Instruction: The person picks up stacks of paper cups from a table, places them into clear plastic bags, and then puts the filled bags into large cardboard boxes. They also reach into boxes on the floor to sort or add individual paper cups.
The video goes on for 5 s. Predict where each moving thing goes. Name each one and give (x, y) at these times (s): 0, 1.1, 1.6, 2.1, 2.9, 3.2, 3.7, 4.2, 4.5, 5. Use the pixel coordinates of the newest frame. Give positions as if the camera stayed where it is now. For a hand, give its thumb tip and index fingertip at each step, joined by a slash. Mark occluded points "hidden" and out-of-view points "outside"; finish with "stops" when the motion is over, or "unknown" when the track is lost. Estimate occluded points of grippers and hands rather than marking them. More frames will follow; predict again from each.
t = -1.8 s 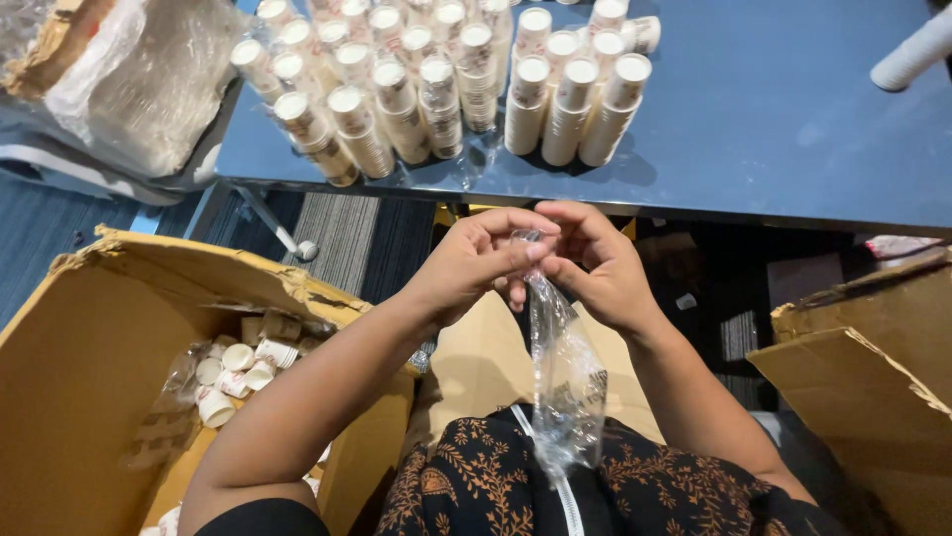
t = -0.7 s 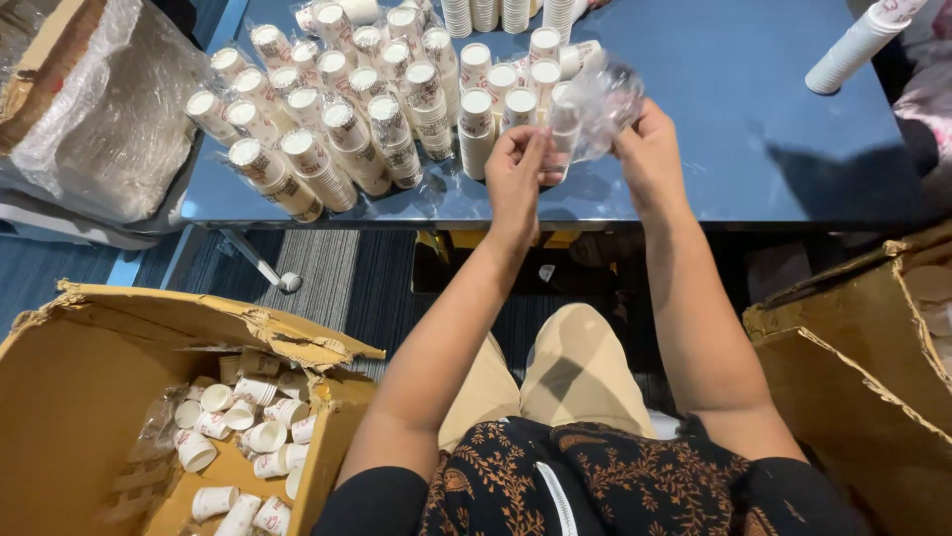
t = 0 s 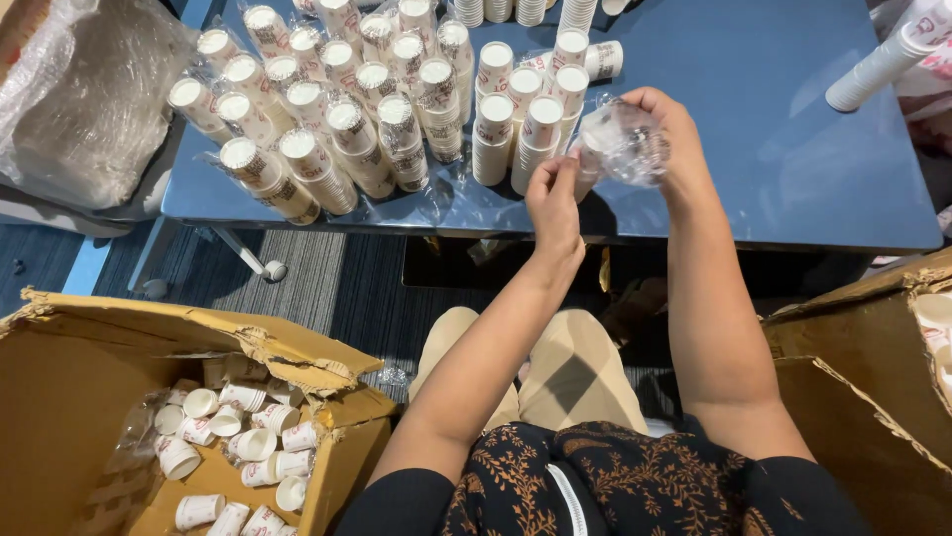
clear plastic bag: (619, 143) (641, 183) (613, 383) (571, 334) (552, 331) (546, 334) (514, 359) (492, 274) (457, 162) (460, 149)
stack of white paper cups: (592, 153) (635, 189) (614, 378) (572, 336) (549, 325) (543, 329) (514, 355) (492, 275) (458, 165) (461, 150)
left hand: (570, 155)/(575, 162) (577, 206)/(580, 209) (589, 285)/(595, 281) (604, 289)/(606, 262) (554, 295)/(532, 262) (540, 292)/(521, 288) (460, 277)/(460, 291) (426, 265)/(444, 253) (435, 322)/(442, 304) outside/(265, 512)
right hand: (622, 111)/(615, 109) (627, 197)/(616, 188) (610, 269)/(604, 264) (618, 267)/(622, 256) (541, 371)/(555, 280) (535, 373)/(565, 291) (529, 432)/(520, 321) (462, 303)/(471, 248) (451, 201)/(473, 168) (447, 233)/(467, 175)

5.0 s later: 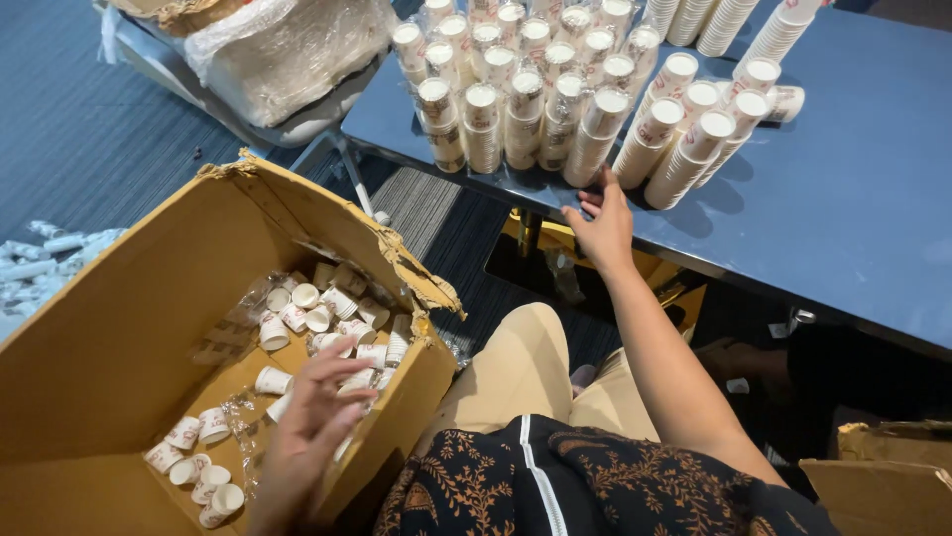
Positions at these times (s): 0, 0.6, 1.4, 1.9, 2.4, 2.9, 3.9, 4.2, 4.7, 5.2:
clear plastic bag: hidden hidden (325, 264) (336, 279) (356, 300) (576, 332) (620, 356) (629, 346) (618, 357) (749, 258)
left hand: (358, 407)/(367, 366) (327, 390)/(291, 345) (372, 386)/(344, 336) (311, 250)/(307, 247) (327, 286)/(326, 291) (560, 255)/(556, 245) (595, 251)/(598, 244) (596, 255)/(601, 236) (603, 255)/(612, 243) (622, 278)/(630, 303)
right hand: (565, 207)/(603, 160) (385, 433)/(368, 389) (377, 387)/(389, 382) (380, 386)/(391, 382) (445, 301)/(426, 264) (580, 300)/(584, 228) (600, 293)/(606, 259) (608, 293)/(605, 270) (599, 279)/(587, 270) (648, 289)/(638, 290)

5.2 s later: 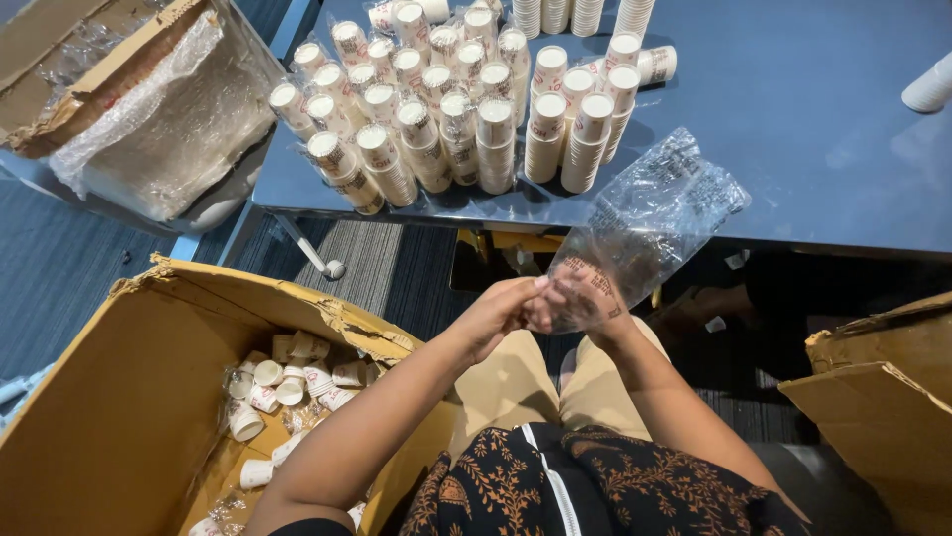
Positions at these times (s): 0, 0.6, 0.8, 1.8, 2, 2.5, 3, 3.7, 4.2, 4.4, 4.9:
clear plastic bag: (647, 226) (571, 104) (578, 78) (603, 124) (598, 138) (647, 292) (554, 300) (596, 308) (598, 290) (535, 233) (415, 166)
stack of white paper cups: (588, 143) (588, 143) (588, 143) (590, 167) (588, 178) (646, 292) (553, 299) (596, 307) (595, 290) (536, 233) (416, 168)
left hand: (540, 281)/(555, 301) (544, 170)/(549, 176) (559, 127)/(566, 128) (563, 168)/(567, 179) (562, 176)/(565, 183) (611, 201)/(610, 200) (606, 219)/(605, 192) (579, 232)/(565, 252) (533, 239)/(540, 239) (479, 288)/(467, 266) (312, 335)/(297, 314)
right hand: (569, 283)/(561, 286) (611, 162)/(602, 160) (617, 114)/(612, 112) (607, 171)/(600, 174) (609, 178)/(602, 178) (635, 179)/(621, 180) (611, 229)/(620, 222) (622, 239)/(593, 214) (541, 298)/(574, 247) (508, 265)/(521, 227) (415, 202)/(446, 178)

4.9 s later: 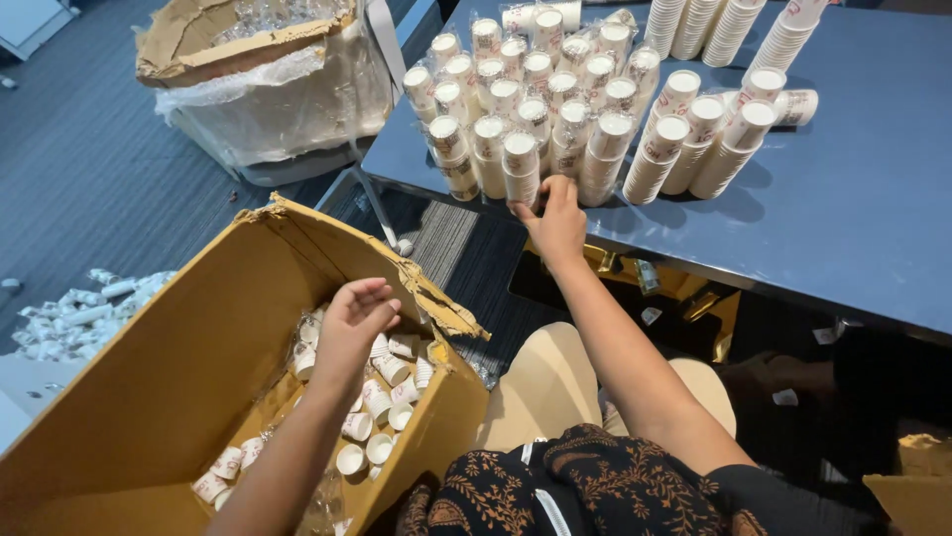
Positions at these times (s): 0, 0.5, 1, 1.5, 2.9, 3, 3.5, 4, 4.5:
clear plastic bag: (521, 168) (517, 141) (515, 123) (486, 107) stops
stack of white paper cups: (521, 171) (517, 142) (515, 125) (486, 107) stops
clear plastic bag: hidden hidden hidden hidden (182, 408) (177, 373) (377, 315) (592, 289) (686, 227)
plastic-wrapped stack of paper cups: (454, 158) (462, 138) (468, 117) (443, 102) stops
left hand: (392, 305)/(382, 283) (497, 183)/(423, 135) (486, 177)/(437, 125) (278, 366)/(265, 320) (182, 401)/(180, 393) (174, 369)/(176, 353) (368, 343)/(386, 306) (564, 264)/(580, 285) (597, 209)/(610, 212)
right hand: (511, 203)/(546, 186) (506, 178)/(542, 167) (506, 168)/(538, 157) (385, 348)/(385, 324) (380, 454)/(371, 447) (379, 456)/(367, 450) (431, 312)/(421, 223) (678, 241)/(676, 238) (769, 226)/(792, 224)

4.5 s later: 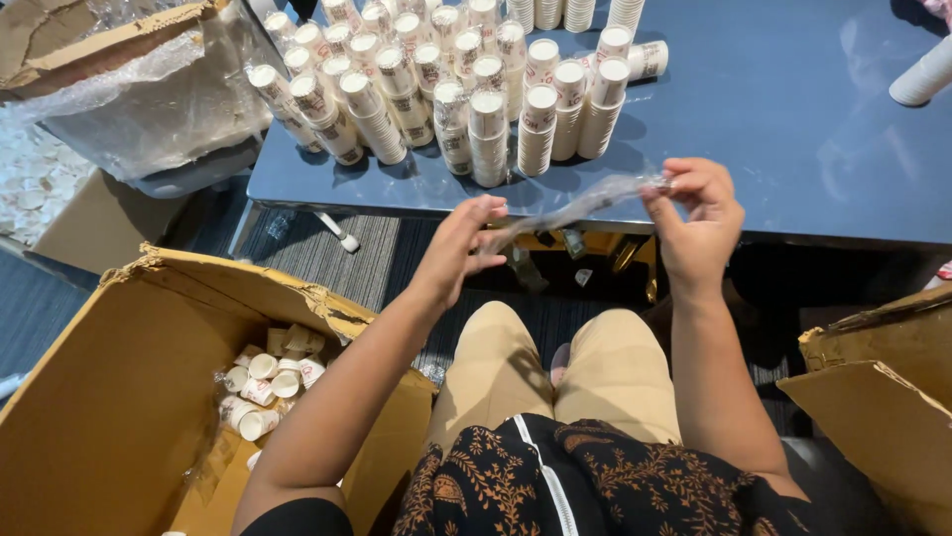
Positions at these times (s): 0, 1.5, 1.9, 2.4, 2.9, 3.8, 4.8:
clear plastic bag: (573, 208) (583, 86) (548, 71) (655, 56) (652, 130) (576, 259) (506, 250)
stack of white paper cups: (602, 109) (602, 109) (602, 109) (599, 99) (612, 135) (580, 249) (501, 242)
left hand: (486, 207)/(503, 205) (566, 109)/(575, 109) (566, 115)/(571, 120) (574, 120)/(580, 123) (577, 141)/(578, 151) (597, 185)/(600, 177) (464, 191)/(486, 197)
right hand: (644, 194)/(663, 189) (621, 58)/(617, 60) (612, 53)/(608, 56) (611, 111)/(607, 105) (625, 138)/(616, 131) (605, 190)/(606, 191) (490, 260)/(506, 216)

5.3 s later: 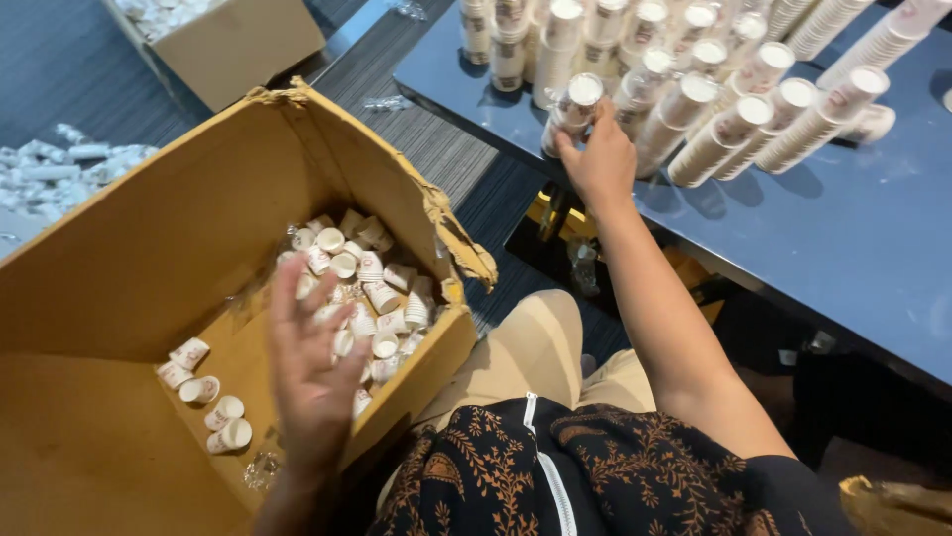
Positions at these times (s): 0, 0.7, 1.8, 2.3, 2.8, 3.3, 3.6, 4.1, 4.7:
clear plastic bag: (573, 115) (557, 92) stops
stack of white paper cups: (573, 115) (557, 92) stops
bunch of crumpled clear plastic bags: hidden hidden (312, 247) (335, 288) (289, 256) (154, 231) (310, 414) (350, 329) (943, 199)
left hand: (365, 339)/(290, 263) (295, 405)/(280, 342) (311, 273)/(299, 252) (322, 288)/(332, 258) (268, 289)/(254, 252) (132, 253)/(123, 234) (278, 445)/(295, 430) (322, 363)/(339, 345) (882, 193)/(820, 171)
right hand: (556, 132)/(592, 101) (400, 280)/(403, 262) (380, 390)/(401, 369) (380, 390)/(403, 369) (388, 376)/(408, 356) (407, 390)/(398, 359) (410, 384)/(398, 357) (398, 389)/(401, 366) (928, 224)/outside

